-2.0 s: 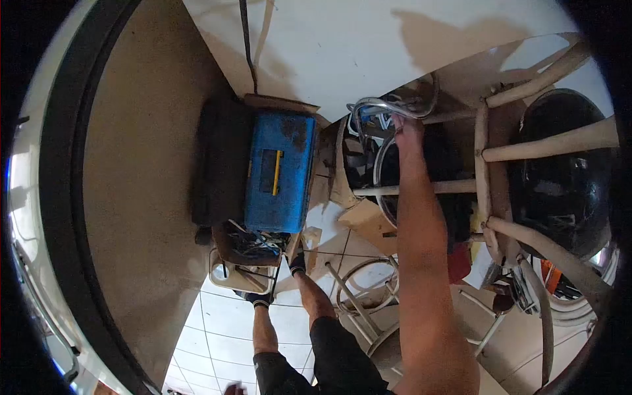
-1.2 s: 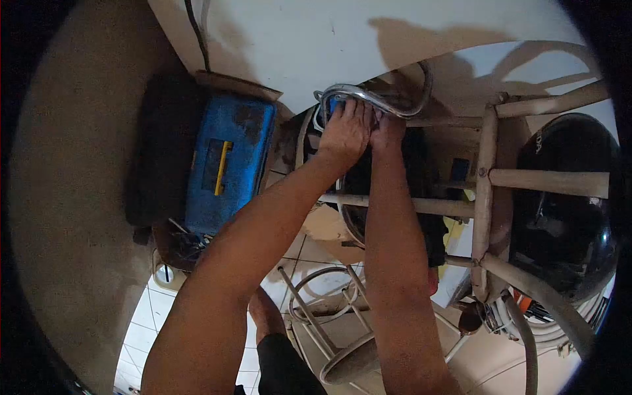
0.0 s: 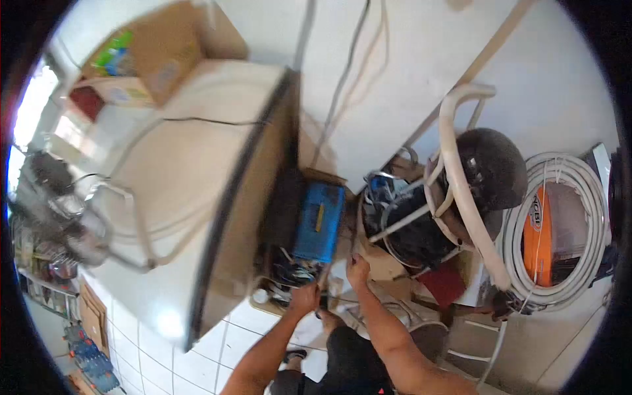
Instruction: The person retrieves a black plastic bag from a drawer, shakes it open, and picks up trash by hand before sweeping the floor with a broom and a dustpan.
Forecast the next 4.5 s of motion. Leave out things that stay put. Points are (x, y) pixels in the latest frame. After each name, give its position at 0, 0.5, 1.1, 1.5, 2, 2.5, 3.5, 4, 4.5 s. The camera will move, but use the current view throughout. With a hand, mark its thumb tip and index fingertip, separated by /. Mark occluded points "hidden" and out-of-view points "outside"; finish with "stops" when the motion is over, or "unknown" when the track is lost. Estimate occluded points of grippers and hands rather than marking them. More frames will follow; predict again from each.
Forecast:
left hand: (317, 292)/(317, 282) outside outside outside unknown
right hand: (349, 260)/(350, 254) (241, 352)/(245, 345) (165, 359)/(167, 355) (112, 387)/(111, 383) (124, 391)/(127, 392) (101, 394)/(102, 393) (93, 391)/(95, 391) unknown

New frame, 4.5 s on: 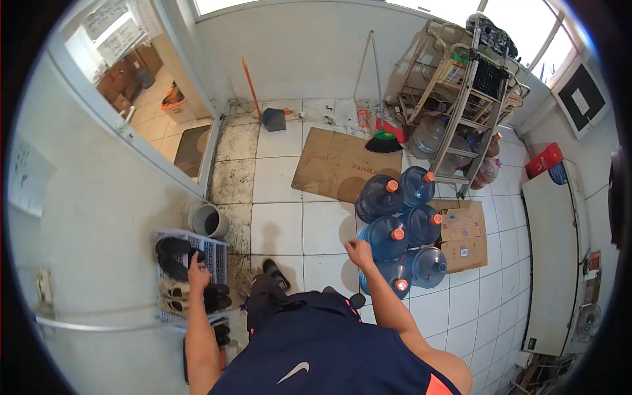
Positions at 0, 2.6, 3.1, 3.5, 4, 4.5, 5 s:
left hand: (204, 264)/(206, 268) (114, 117)/(115, 120) (100, 139)/(102, 143) (103, 127)/(104, 129) (107, 138)/(110, 139) (103, 138)/(104, 140) (106, 122)/(106, 122)
right hand: (347, 244)/(350, 244) (159, 82)/(160, 84) (118, 103)/(119, 104) (119, 116)/(120, 117) (120, 114)/(122, 115) (123, 111)/(126, 113) (116, 99)/(121, 99)

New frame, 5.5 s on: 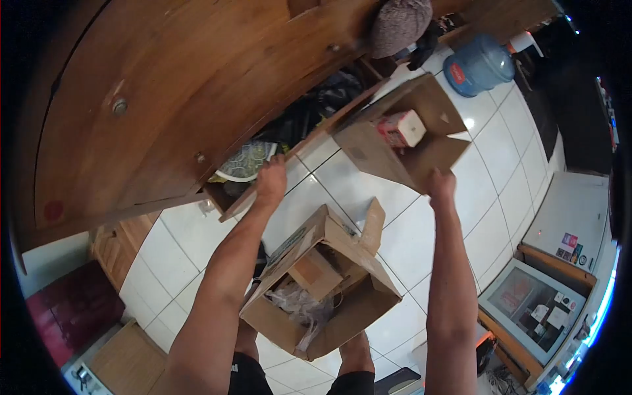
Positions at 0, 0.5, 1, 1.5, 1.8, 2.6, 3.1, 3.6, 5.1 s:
large cardboard box with green logo: (320, 284) (320, 284) (334, 281) (319, 289) stops
wide wooden drawer: (301, 143) (306, 156) stops
black plastic bag: (321, 104) (321, 104) (321, 104) (321, 104) (321, 104) (312, 118) (312, 120) (311, 127) (525, 296)
left hand: (277, 165)/(277, 161) (296, 145)/(287, 145) (286, 128)/(285, 131) (263, 138)/(262, 137) (262, 136)/(269, 132) (241, 189)/(248, 180) (232, 165)/(240, 145) (248, 146)/(253, 132) (553, 349)/(549, 329)
right hand: (431, 167)/(432, 167) (437, 182)/(440, 178) (400, 285)/(406, 274) (291, 178)/(303, 162) (285, 133)/(293, 126) (289, 128)/(295, 136) (282, 148)/(293, 144) (302, 153)/(309, 160) (523, 368)/(527, 366)

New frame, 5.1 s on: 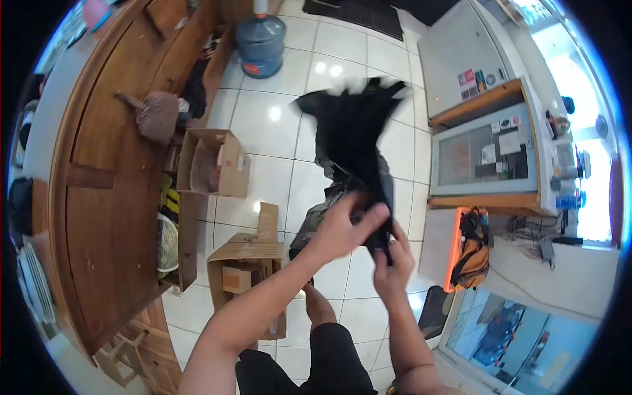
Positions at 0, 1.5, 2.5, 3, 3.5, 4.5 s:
black plastic bag: (331, 193) (338, 186) (381, 198) (282, 224) stops
large black plastic bag: (354, 133) (393, 239) (315, 225) (292, 140) (252, 249) (164, 224)
left hand: (379, 215)/(368, 199) (286, 190)/(282, 202) (324, 235)/(329, 217) (250, 135)/(256, 114) (267, 336)/(285, 333) (174, 250)/(158, 238)
right hand: (381, 250)/(384, 245) (447, 301)/(445, 299) (367, 209)/(359, 223) (373, 144)/(371, 133) (286, 226)/(274, 230) (172, 218)/(182, 206)

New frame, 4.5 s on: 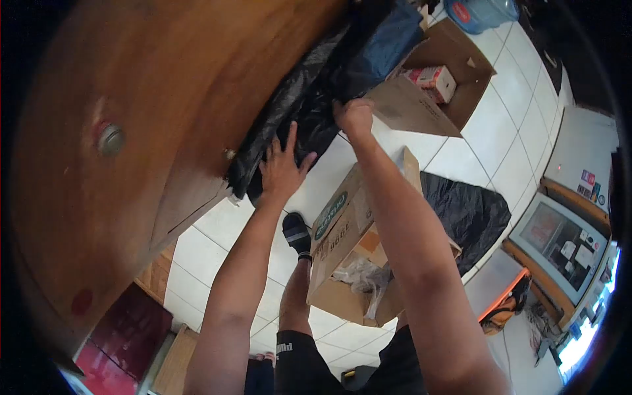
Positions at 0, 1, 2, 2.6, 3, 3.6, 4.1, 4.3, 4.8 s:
large cardboard box with green logo: (360, 252) (360, 252) (360, 252) (360, 252) (380, 246) (358, 227) (382, 185) stops
wide wooden drawer: (326, 138) (326, 138) (325, 126) (371, 88) stops
black plastic bag: (469, 217) (469, 217) (469, 217) (469, 217) (469, 217) (469, 217) (469, 217) (485, 222) (531, 256)
large black plastic bag: (306, 104) (301, 108) (285, 106) (285, 106) (285, 106) (285, 106) hidden hidden hidden
left hand: (311, 157)/(292, 122) (290, 141)/(276, 131) (281, 185)/(280, 179) (304, 228)/(296, 203) (342, 226)/(339, 225) (338, 197)/(327, 194) (338, 181)/(335, 154) (364, 267)/(354, 247) (425, 332)/(422, 319)
right hand: (336, 106)/(363, 99) (300, 104)/(310, 77) (336, 99)/(348, 96) (338, 118)/(344, 107) (472, 273)/(472, 271) (397, 226)/(377, 224) (405, 207)/(408, 209) (429, 236)/(435, 238) (470, 246)/(467, 246)

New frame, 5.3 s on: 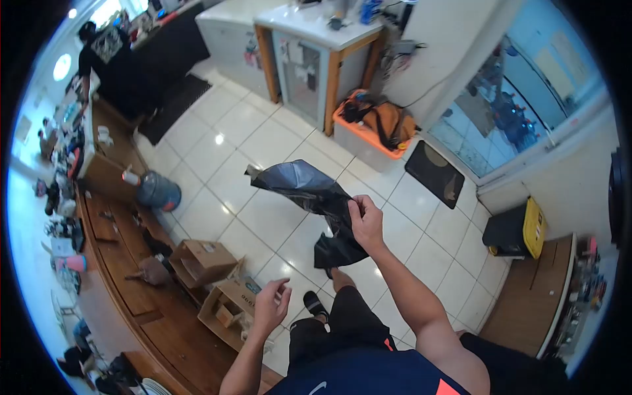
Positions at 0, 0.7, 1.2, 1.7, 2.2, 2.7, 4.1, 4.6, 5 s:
black plastic bag: (314, 202) (582, 232) (570, 208) (567, 141) (561, 116) (555, 99) (557, 100) (556, 101) (549, 97)
white-framed glass door: (513, 99) (513, 99) (513, 99) (513, 99) (497, 71) (480, 49) (470, 64) (511, 116) (518, 125)
left hand: (289, 290)/(287, 281) (535, 229)/(526, 233) (526, 190)/(525, 191) (536, 135)/(536, 138) (540, 121)/(538, 120) (538, 110)/(537, 113) (515, 104)/(513, 104) (523, 130)/(520, 130) (529, 149)/(526, 149)
right hand: (352, 203)/(353, 204) (529, 234)/(530, 239) (541, 199)/(542, 204) (550, 147)/(549, 150) (545, 134)/(544, 138) (539, 105)/(538, 108) (559, 114)/(558, 113) (549, 104)/(548, 102) (544, 96)/(542, 94)

